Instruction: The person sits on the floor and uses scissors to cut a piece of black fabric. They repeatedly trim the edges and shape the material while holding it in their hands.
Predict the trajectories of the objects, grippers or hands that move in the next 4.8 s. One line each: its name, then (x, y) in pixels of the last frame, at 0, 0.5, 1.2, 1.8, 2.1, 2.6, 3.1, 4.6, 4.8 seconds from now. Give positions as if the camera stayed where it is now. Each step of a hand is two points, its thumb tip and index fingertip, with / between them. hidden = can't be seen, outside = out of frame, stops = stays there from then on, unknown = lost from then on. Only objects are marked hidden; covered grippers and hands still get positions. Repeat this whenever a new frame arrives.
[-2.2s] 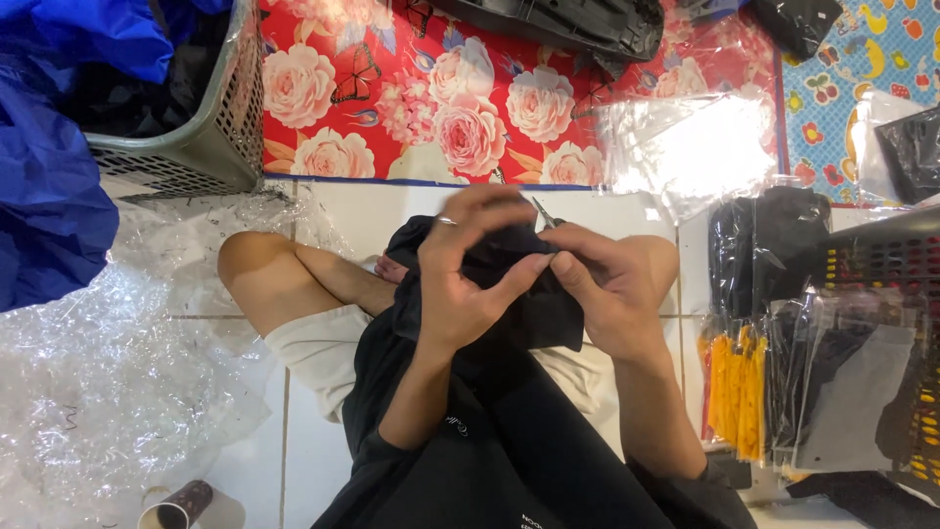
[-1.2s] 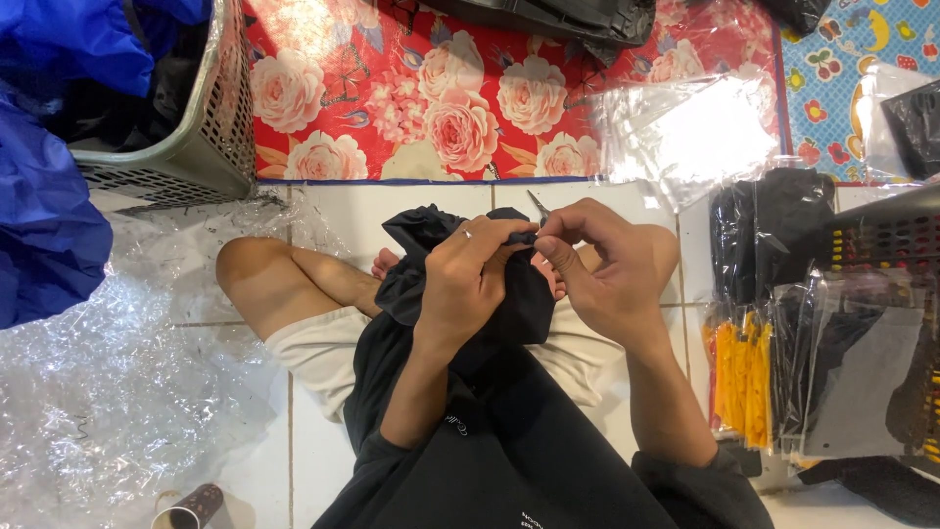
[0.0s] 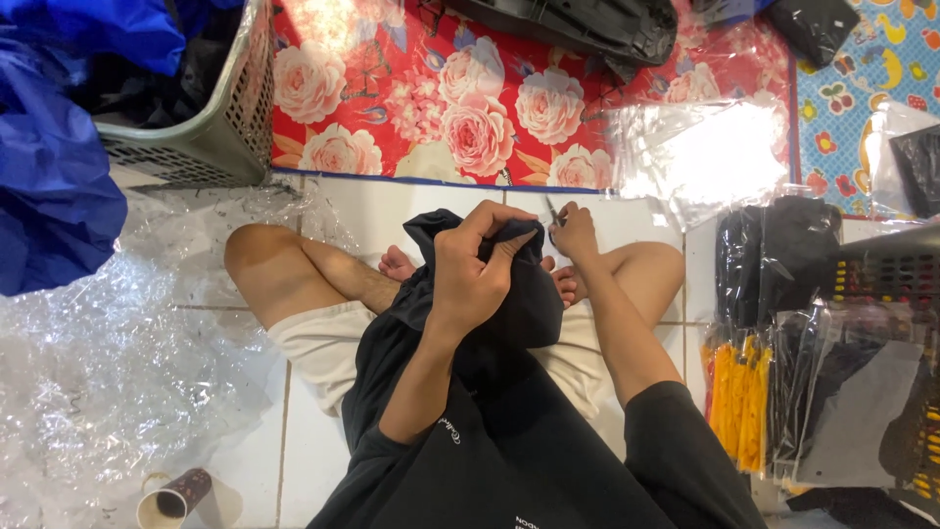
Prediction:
black fabric piece: (517, 287) (513, 282) (516, 284) (517, 285) (518, 286) (504, 277) (501, 321) (503, 301) (513, 286)
black-handled scissors: (557, 220) (571, 214) (562, 256) (564, 257) (584, 249) (556, 214) (568, 201) stops
left hand: (525, 221)/(535, 227) (519, 221)/(529, 224) (515, 217)/(534, 220) (514, 216)/(534, 218) (515, 217)/(532, 217) (508, 225)/(502, 220) (517, 297)/(516, 283) (490, 266)/(491, 244) (501, 272)/(508, 277)
right hand: (553, 227)/(562, 218) (565, 224)/(578, 207) (567, 286)/(578, 240) (578, 276)/(577, 240) (571, 261)/(581, 236) (567, 228)/(562, 219) (531, 279)/(500, 251) (514, 295)/(518, 278) (520, 261)/(531, 254)

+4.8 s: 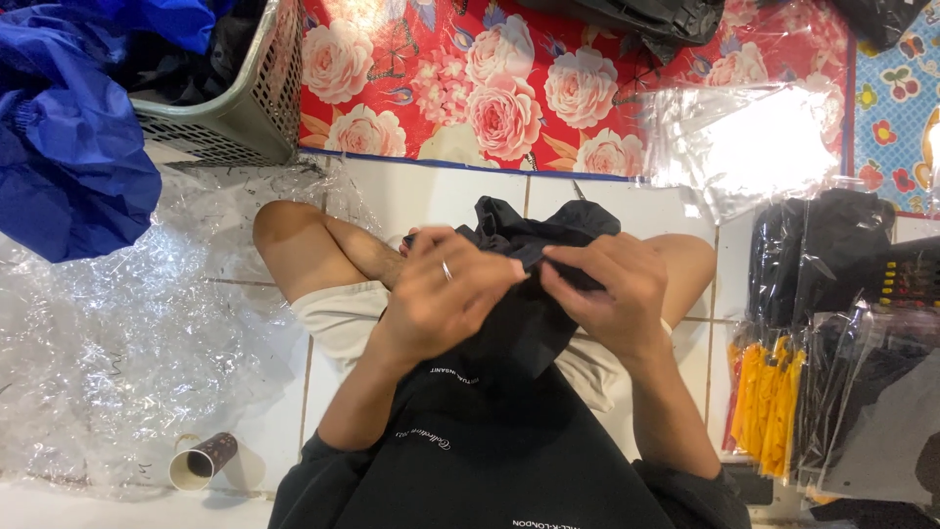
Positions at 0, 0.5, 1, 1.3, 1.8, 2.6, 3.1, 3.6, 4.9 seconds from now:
black fabric piece: (529, 279) (548, 260) (548, 262) (529, 261) (526, 249) (530, 249) (538, 257) (540, 259) (500, 244)
black-handled scissors: (580, 194) (580, 194) (580, 194) (580, 194) (580, 194) (580, 194) (580, 194) (580, 194) (596, 220)
left hand: (515, 264)/(522, 270) (541, 304)/(535, 294) (545, 286)/(548, 249) (529, 269)/(532, 257) (527, 256)/(534, 255) (538, 265)/(535, 243) (540, 280)/(530, 249) (534, 279)/(528, 237) (422, 237)/(419, 237)
right hand: (539, 255)/(550, 248) (572, 271)/(583, 262) (565, 278)/(555, 275) (550, 272)/(548, 251) (536, 258)/(543, 259) (564, 243)/(553, 263) (619, 196)/(608, 237) (598, 249)/(597, 234) (583, 233)/(599, 222)

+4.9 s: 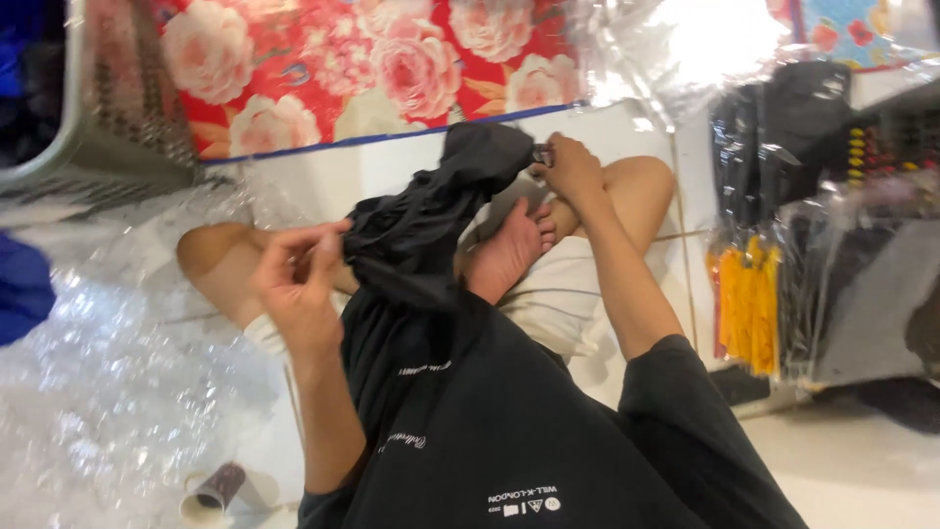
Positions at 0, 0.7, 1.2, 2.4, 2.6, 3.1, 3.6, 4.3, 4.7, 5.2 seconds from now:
black fabric piece: (433, 213) (412, 213) (414, 208) (404, 240) (404, 240) (414, 237) (430, 217) (428, 225) (433, 227) (424, 226)
black-handled scissors: (540, 154) (502, 229) (377, 305) (441, 268) (437, 272) (440, 260) (429, 270) (445, 258) (432, 275) (421, 296)
left hand: (333, 234)/(330, 235) (340, 213)/(343, 208) (352, 221)/(352, 216) (133, 301)/(95, 265) (145, 319)/(99, 287) (344, 249)/(338, 234) (398, 236)/(396, 225) (390, 256)/(376, 222) (402, 241)/(404, 228) (399, 256)/(402, 253)
right hand: (534, 169)/(549, 153) (564, 211)/(506, 190) (469, 259)/(414, 287) (462, 252)/(477, 235) (458, 254)/(472, 239) (450, 252)/(471, 233) (442, 258)/(459, 240) (453, 259)/(472, 234) (444, 285)/(450, 247) (462, 307)/(465, 255)

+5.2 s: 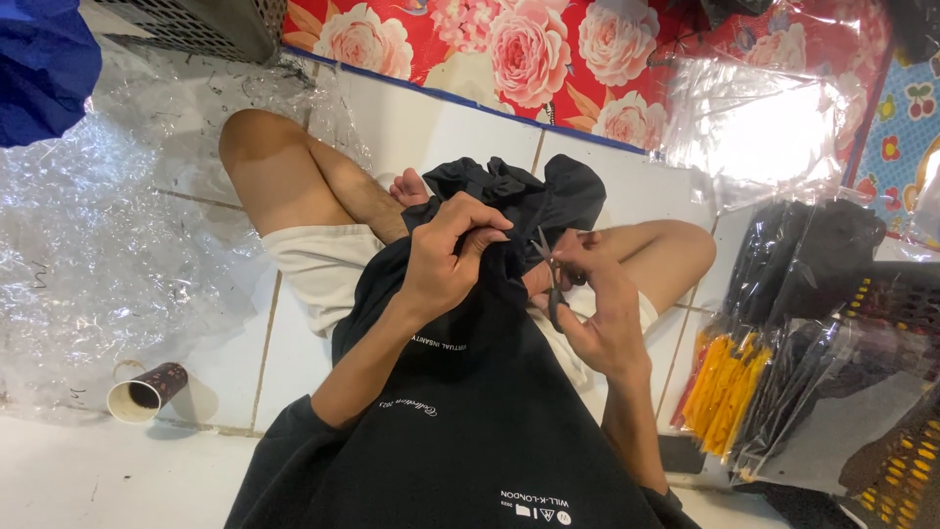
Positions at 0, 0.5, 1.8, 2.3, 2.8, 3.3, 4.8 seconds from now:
black-handled scissors: (552, 270) (538, 266) (563, 245) (585, 244) (566, 259) (561, 270) (647, 213)
left hand: (502, 226)/(509, 225) (501, 225)/(504, 231) (509, 230)/(520, 213) (522, 252)/(522, 238) (514, 238)/(523, 235) (511, 231)/(519, 242) (516, 237)/(527, 242)
right hand: (531, 297)/(555, 250) (541, 284)/(546, 254) (522, 256)/(554, 231) (538, 244)/(582, 223) (541, 262)/(567, 238) (567, 290)/(557, 253) (634, 194)/(641, 175)

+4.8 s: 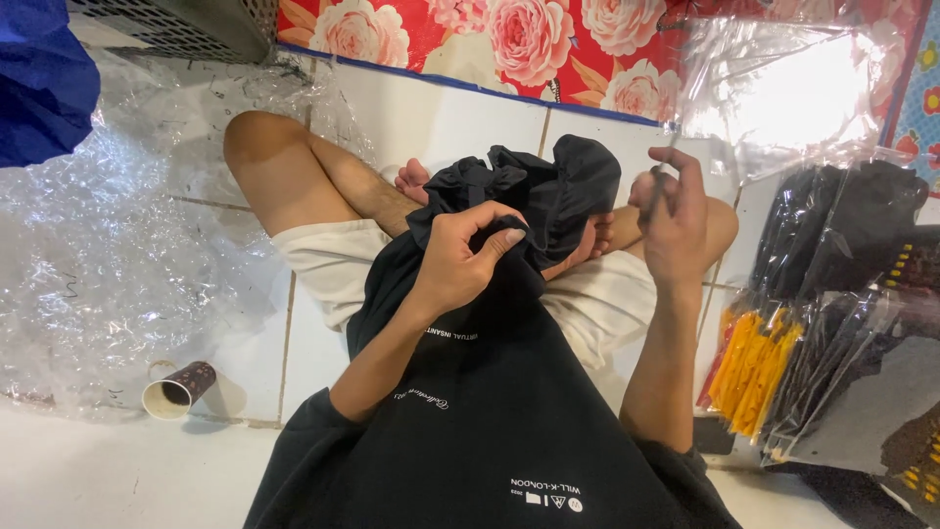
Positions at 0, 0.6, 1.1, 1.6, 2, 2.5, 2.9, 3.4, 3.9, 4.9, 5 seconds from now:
black fabric piece: (529, 203) (533, 198) (532, 198) (536, 191) (540, 212) (525, 178) (533, 213) (531, 234) (528, 233) (497, 213) (496, 213)
black-handled scissors: (655, 194) (607, 216) (644, 154) stops
left hand: (517, 226)/(528, 230) (520, 227)/(524, 221) (514, 226)/(521, 223) (513, 218)/(528, 170) (510, 211)/(508, 209) (454, 201)/(472, 213) (468, 205)/(462, 220) (464, 232)/(426, 220) (502, 209)/(478, 199) (533, 266)/(552, 253) (533, 269)/(552, 254)
right hand: (642, 175)/(650, 153) (579, 227)/(614, 200) (646, 164)/(648, 154) (550, 226)/(555, 199) (581, 229)/(574, 228) (615, 236)/(613, 244) (615, 232)/(605, 231) (558, 269)/(559, 252) (569, 256)/(555, 258) (549, 252)/(530, 243) (564, 244)/(536, 244)

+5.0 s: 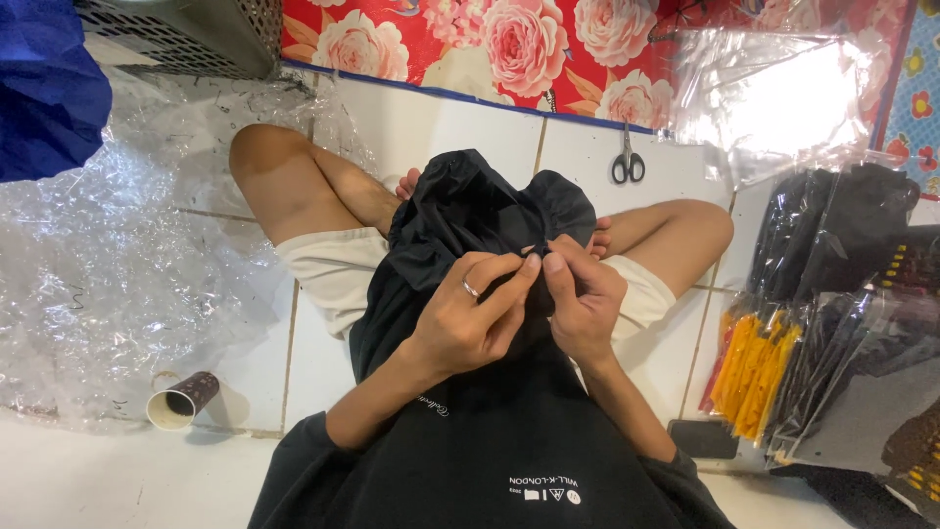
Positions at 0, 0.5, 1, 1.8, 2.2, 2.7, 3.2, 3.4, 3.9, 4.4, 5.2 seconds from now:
left hand: (524, 277)/(543, 262) (522, 274)/(519, 256) (521, 287)/(527, 270) (521, 276)/(522, 278) (521, 274)/(525, 266) (530, 296)/(531, 256) (522, 261)/(521, 249) (519, 261)/(527, 255) (508, 260)/(510, 262) (517, 265)/(525, 261) (532, 255)/(536, 241)
right hand: (554, 253)/(528, 253) (542, 268)/(525, 278) (532, 287)/(517, 277) (539, 280)/(524, 272) (531, 284)/(520, 276) (533, 283)/(522, 287) (526, 257)/(530, 254) (515, 262)/(547, 229) (524, 264)/(520, 252) (529, 265)/(531, 275) (541, 245)/(534, 258)

